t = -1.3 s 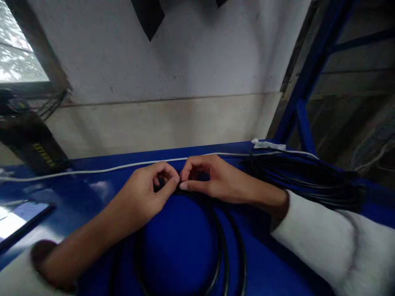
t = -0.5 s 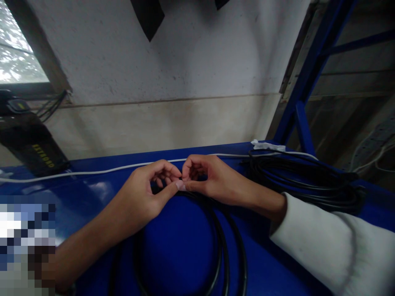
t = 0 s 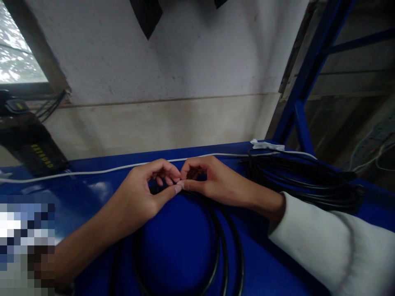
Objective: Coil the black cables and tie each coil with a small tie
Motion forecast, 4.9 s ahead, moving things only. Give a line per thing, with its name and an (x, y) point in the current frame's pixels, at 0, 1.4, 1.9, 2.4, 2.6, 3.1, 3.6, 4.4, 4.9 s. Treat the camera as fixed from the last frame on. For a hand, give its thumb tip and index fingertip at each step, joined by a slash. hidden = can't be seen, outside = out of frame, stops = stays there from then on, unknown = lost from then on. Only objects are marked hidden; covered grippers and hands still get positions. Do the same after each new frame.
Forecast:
black cable coil with silver plug: (184, 245) (183, 244) (183, 244) (183, 244) (183, 244) (183, 244) (185, 245) (193, 240) (207, 235)
right hand: (177, 189)/(181, 186) (180, 183)/(182, 182) (179, 182)/(182, 180) (178, 184)/(182, 180) (178, 185)/(182, 180) (182, 189)/(181, 189) (180, 186)/(179, 188) (181, 197)/(180, 186) (190, 187)/(188, 182)

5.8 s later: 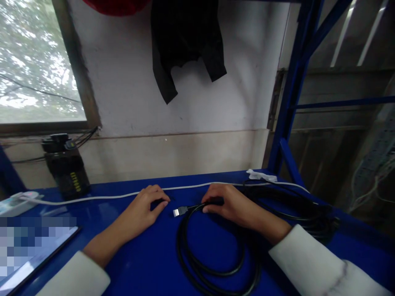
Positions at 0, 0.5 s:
left hand: (167, 201)/(172, 203) (162, 198)/(168, 194)
right hand: (203, 210)/(202, 205) (259, 221)/(254, 199)

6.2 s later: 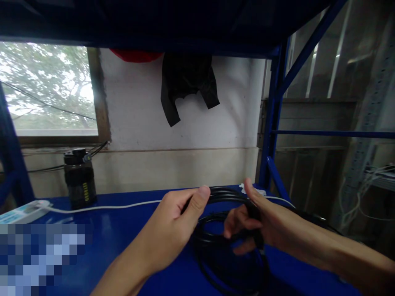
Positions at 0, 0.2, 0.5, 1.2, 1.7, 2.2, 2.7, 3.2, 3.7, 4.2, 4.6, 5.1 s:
black cable coil: (225, 214) (224, 213) (226, 219) (224, 234) (225, 230) (222, 230) stops
left hand: (210, 190)/(195, 225) (213, 198)/(200, 227) (227, 229)/(210, 241) (236, 260)/(217, 264) (226, 237)/(219, 252) (169, 205)/(172, 203) (162, 214)/(167, 211) (164, 215)/(166, 214) (165, 216)/(166, 215) (165, 215)/(166, 217) (161, 218)/(154, 219) (162, 217)/(156, 223)
right hand: (245, 181)/(259, 227) (230, 177)/(235, 215) (221, 194)/(231, 210) (199, 203)/(209, 211) (201, 202)/(209, 208) (203, 202)/(210, 208) (202, 203)/(209, 208) (202, 203)/(211, 209) (202, 205)/(210, 208) (203, 213)/(209, 208) stops

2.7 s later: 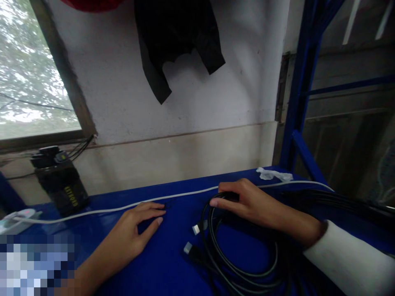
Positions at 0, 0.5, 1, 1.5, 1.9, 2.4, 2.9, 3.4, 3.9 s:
small black twist tie: hidden (164, 223) (164, 223) (164, 223) (164, 223) (160, 224) (153, 204) (161, 211) (164, 215)
left hand: (161, 218)/(168, 213) (163, 220)/(166, 217) (164, 221)/(166, 219) (164, 221)/(166, 221) (160, 224)/(152, 225) (161, 223)/(154, 230) (153, 207)/(149, 212) (164, 213)/(159, 220) (163, 218)/(163, 220)
right hand: (211, 203)/(222, 207) (211, 204)/(225, 207) (211, 206)/(223, 207) (214, 218)/(222, 207) stops

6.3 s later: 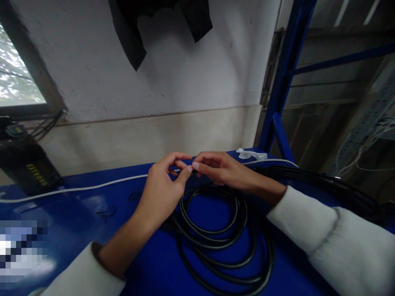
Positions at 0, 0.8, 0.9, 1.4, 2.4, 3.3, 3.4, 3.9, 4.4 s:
left hand: (193, 166)/(195, 160) (194, 166)/(196, 160) (196, 167)/(196, 161) (198, 172)/(198, 161) (197, 172)/(202, 165) (198, 170)/(198, 167) stops
right hand: (193, 166)/(193, 173) (192, 163)/(195, 171) (193, 163)/(197, 171) (194, 163)/(198, 170) (193, 166)/(198, 166) (192, 165)/(196, 170) (193, 166)/(196, 172) (196, 167)/(197, 178) (195, 167)/(205, 178)

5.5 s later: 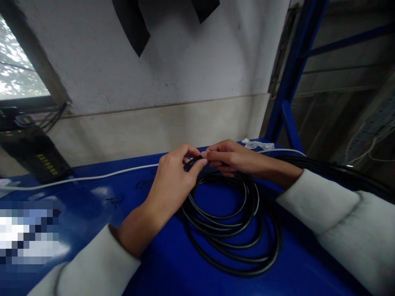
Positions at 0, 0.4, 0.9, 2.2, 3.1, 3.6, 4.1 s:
right hand: (203, 159)/(214, 166) (203, 156)/(213, 165) (202, 154)/(213, 166) (201, 158)/(204, 165) (198, 160)/(200, 159) (197, 162)/(197, 160) (197, 162)/(197, 161)

